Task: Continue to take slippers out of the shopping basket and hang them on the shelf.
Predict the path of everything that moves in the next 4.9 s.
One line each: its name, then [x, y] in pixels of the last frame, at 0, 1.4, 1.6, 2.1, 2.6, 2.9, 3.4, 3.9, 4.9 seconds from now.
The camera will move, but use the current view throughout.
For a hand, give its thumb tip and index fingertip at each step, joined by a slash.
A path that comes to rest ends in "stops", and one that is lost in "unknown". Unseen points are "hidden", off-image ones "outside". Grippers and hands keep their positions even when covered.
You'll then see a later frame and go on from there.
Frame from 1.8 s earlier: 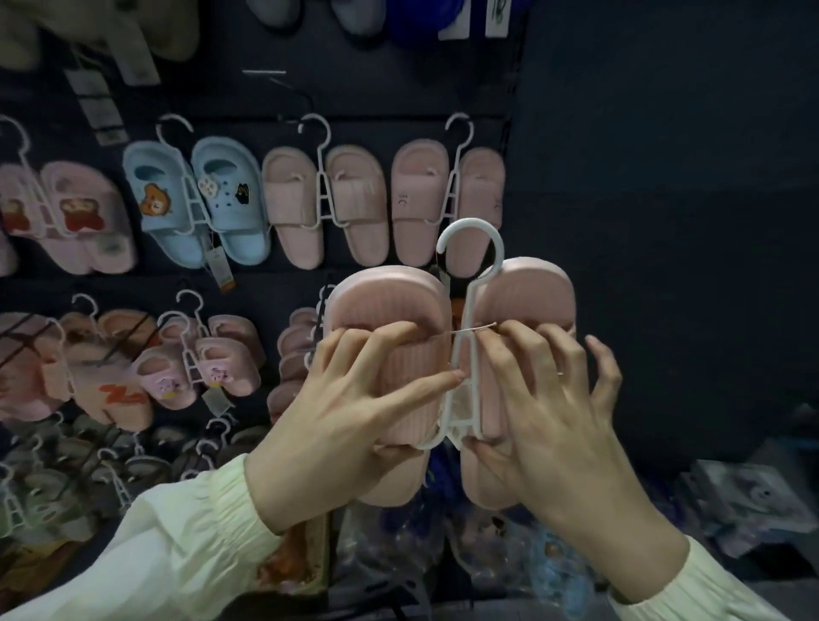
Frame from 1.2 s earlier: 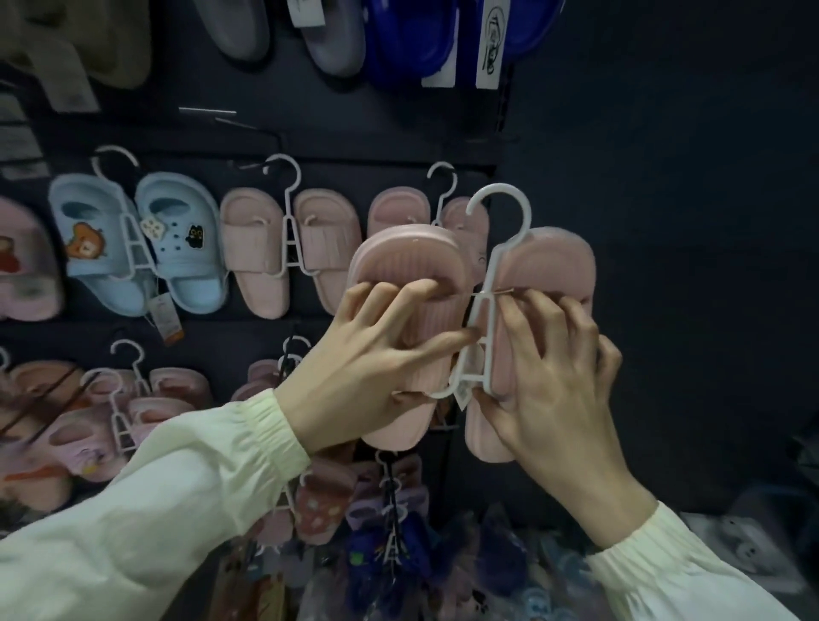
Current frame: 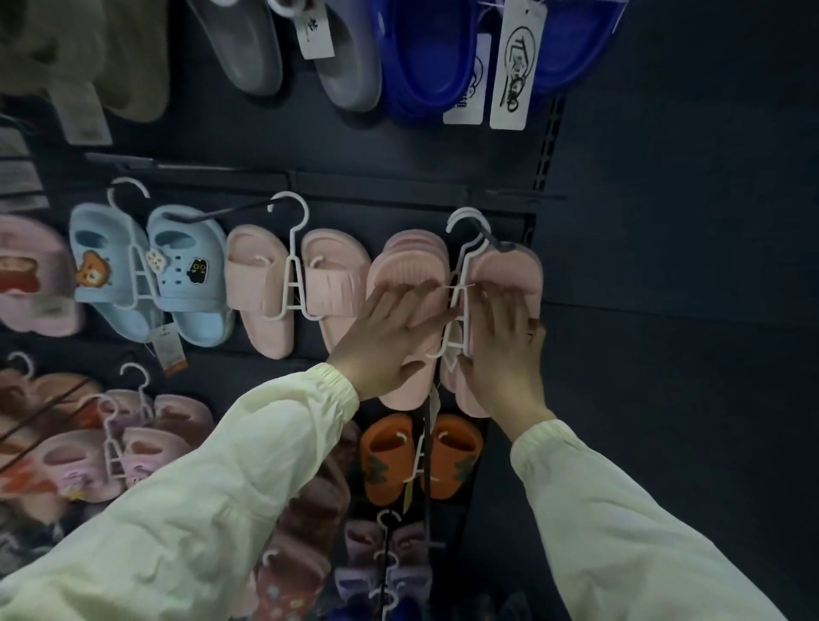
pair of pink smiley slippers on a white hanger: [454, 323] [347, 404] [347, 404] [347, 404] hidden hidden hidden hidden hidden
left hand: [413, 367]/[450, 307] outside outside outside outside outside outside outside outside
right hand: [463, 361]/[479, 293] outside outside outside outside outside outside outside outside

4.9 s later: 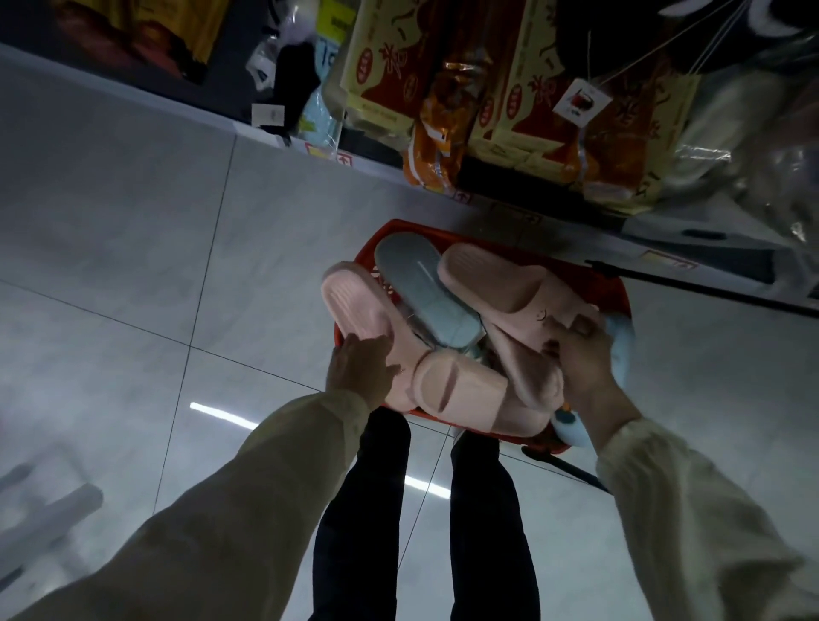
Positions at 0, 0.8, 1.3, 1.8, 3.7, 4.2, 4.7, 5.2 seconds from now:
pink ribbed smiley slipper: [374, 330] [331, 282] [357, 320] [391, 321] [427, 249] hidden hidden hidden
pink ribbed smiley slipper: [518, 294] [412, 396] [398, 398] [380, 395] outside hidden hidden hidden
left hand: [398, 364]/[386, 343] [372, 297]/[349, 265] [389, 340]/[384, 331] [393, 339]/[399, 345] unknown
right hand: [545, 321]/[555, 319] [438, 409]/[441, 392] [414, 417]/[416, 413] [415, 425]/[412, 417] unknown

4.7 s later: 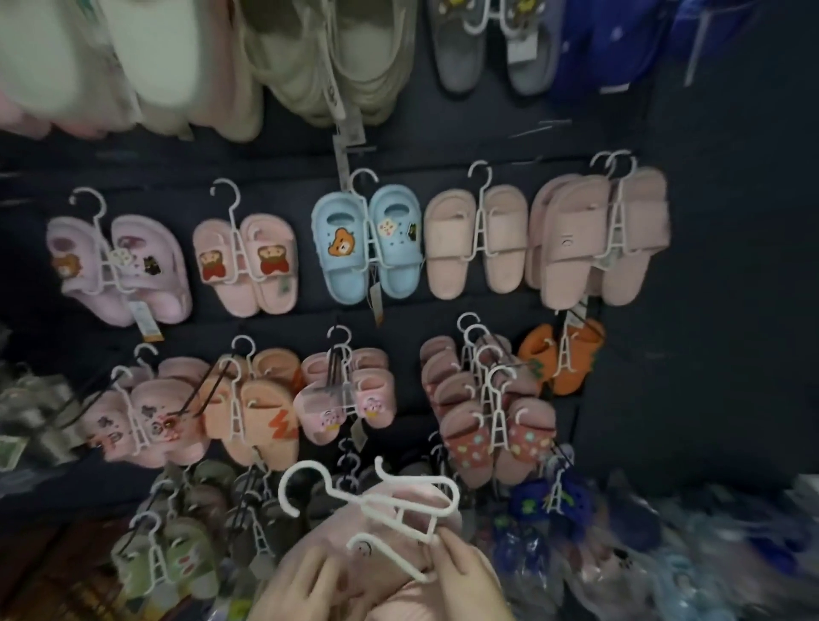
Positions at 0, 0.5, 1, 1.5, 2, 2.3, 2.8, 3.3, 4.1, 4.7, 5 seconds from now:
pink ribbed smiley slipper: [358, 544] [393, 509] [408, 518] [395, 560] [408, 573] [410, 581] [403, 574] [357, 569] [331, 572] [331, 582] [335, 603]
pink ribbed smiley slipper: [422, 604] [478, 599] [499, 596] [490, 618] [510, 610] [521, 618] [508, 611] [472, 552] [444, 541] [449, 560] [455, 591]
white plastic slipper hanger: [384, 512] [434, 443] [429, 432] [480, 412] [459, 433] [454, 436] [467, 429] [493, 459] [454, 488] [421, 539] [419, 537]
left hand: [301, 580]/[325, 608] [424, 596]/[440, 509] [425, 529]/[448, 484] [414, 519]/[447, 472] outside/[489, 524] outside/[500, 523] outside/[492, 511] [450, 569]/[422, 452] [421, 561]/[390, 448] [421, 578]/[395, 459] [431, 609]/[407, 469]
right hand: [420, 515]/[421, 523] [490, 468]/[471, 470] [483, 464]/[468, 497] [537, 455]/[523, 499] [513, 472]/[509, 520] [514, 473]/[509, 520] [522, 477]/[497, 496] [519, 530]/[503, 521] [460, 601]/[506, 491] [465, 534]/[454, 532] [465, 516]/[455, 531]

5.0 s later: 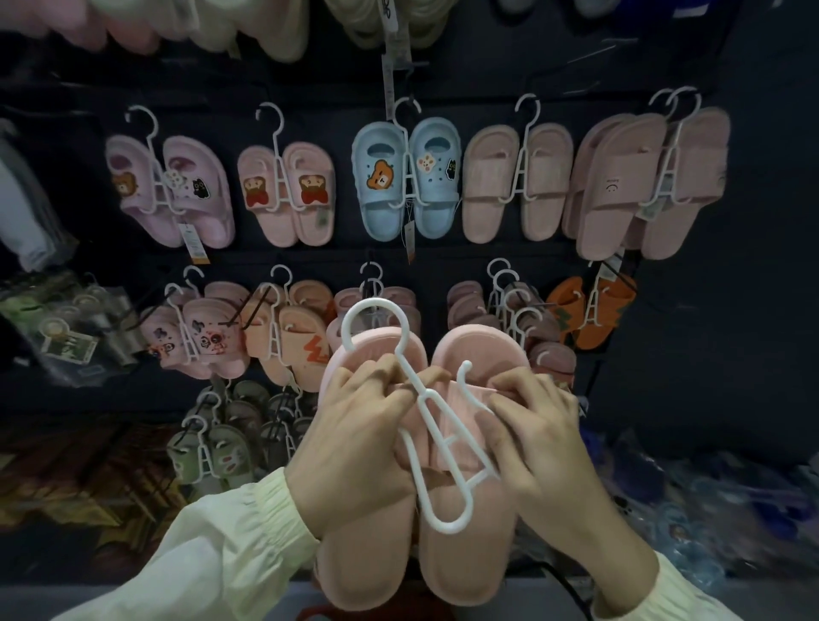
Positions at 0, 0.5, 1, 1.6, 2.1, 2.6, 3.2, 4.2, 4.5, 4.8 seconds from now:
pink ribbed smiley slipper: [367, 467] [368, 438] [387, 473] [391, 479] [376, 493] [360, 542] [410, 498] [665, 248] [666, 208] [635, 215]
pink ribbed smiley slipper: [470, 465] [482, 485] [491, 471] [498, 443] [504, 461] [549, 463] [588, 537] [732, 274] [731, 224] [694, 227]
white plastic slipper hanger: [442, 423] [454, 445] [455, 429] [455, 407] [427, 441] [382, 549] [466, 515] outside outside [789, 153]
left hand: [448, 478]/[433, 373] [408, 457]/[392, 339] [406, 463]/[391, 324] [454, 518]/[416, 368] [412, 531]/[424, 424] outside/[400, 518] [438, 591]/[459, 478] [754, 263]/[769, 196] [742, 221]/[767, 155] [699, 225]/[716, 168]
right hand: [484, 406]/[473, 422] [499, 434]/[474, 453] [498, 429]/[476, 440] [500, 409]/[477, 420] [514, 409]/[493, 448] [535, 385]/[522, 445] [531, 504]/[529, 439] [788, 282]/[814, 198] [783, 228]/[812, 156] [736, 226]/[754, 164]

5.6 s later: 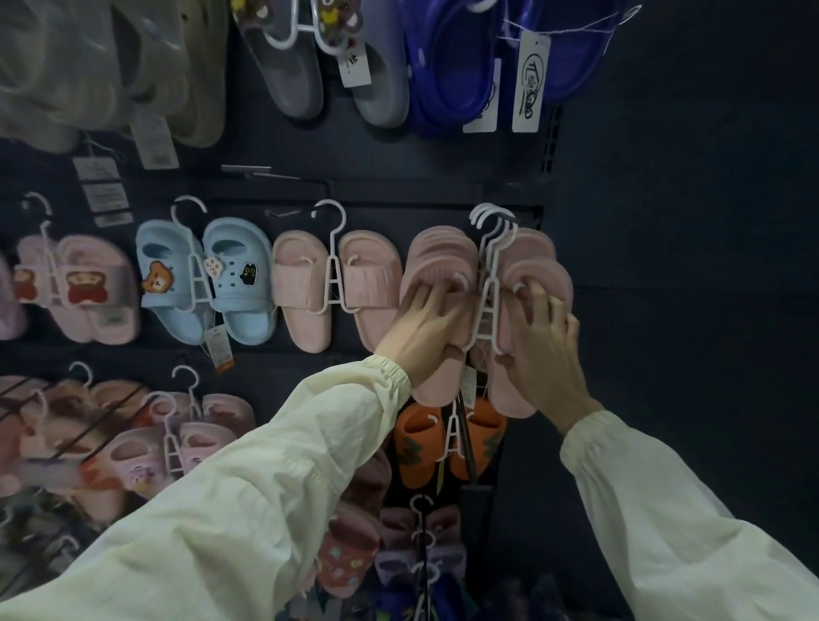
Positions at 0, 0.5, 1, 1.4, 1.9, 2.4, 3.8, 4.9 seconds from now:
pink ribbed smiley slipper: [438, 330] [447, 327] [459, 322] [459, 322] hidden hidden hidden hidden
pink ribbed smiley slipper: [527, 335] [539, 324] [544, 341] [544, 341] hidden hidden hidden hidden
white plastic slipper hanger: [490, 294] [488, 299] [458, 311] hidden hidden hidden hidden hidden
left hand: [452, 359]/[466, 296] [452, 379]/[453, 289] [289, 463]/[280, 369] outside outside outside outside outside
right hand: [501, 359]/[510, 295] [467, 363]/[499, 285] [292, 453]/[312, 364] outside outside outside outside outside

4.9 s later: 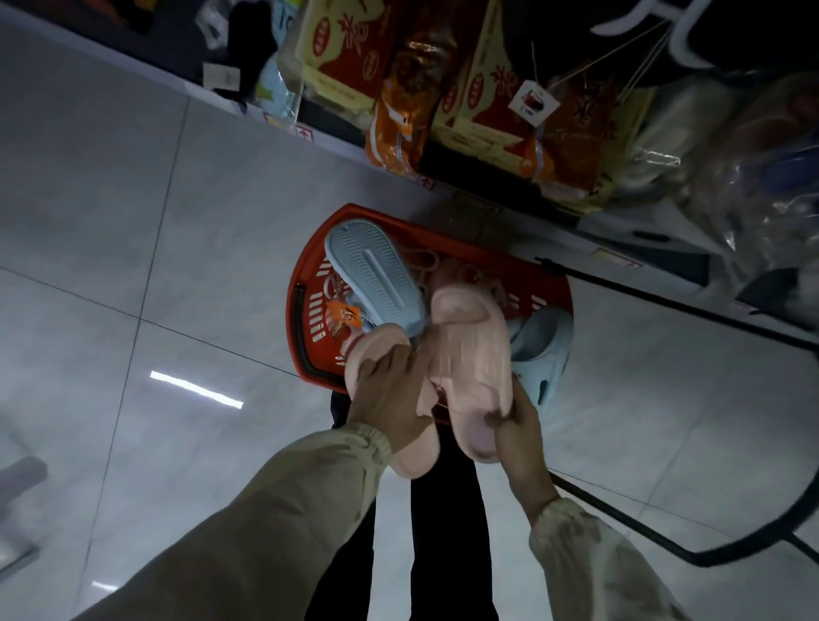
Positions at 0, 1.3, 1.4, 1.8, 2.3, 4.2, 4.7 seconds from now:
pair of pale pink plain slippers: [433, 382] [392, 384] [391, 382] [384, 382] [380, 412] hidden hidden
white plastic slipper hanger: hidden [452, 306] [452, 306] [450, 313] [454, 325] hidden hidden
left hand: [430, 415]/[428, 326] [392, 412]/[397, 361] [390, 408]/[395, 359] [384, 410]/[390, 358] [374, 444]/[385, 385] unknown
right hand: [487, 419]/[493, 377] [453, 349]/[451, 333] [453, 343]/[450, 330] [467, 342]/[454, 331] [491, 358]/[467, 337] unknown

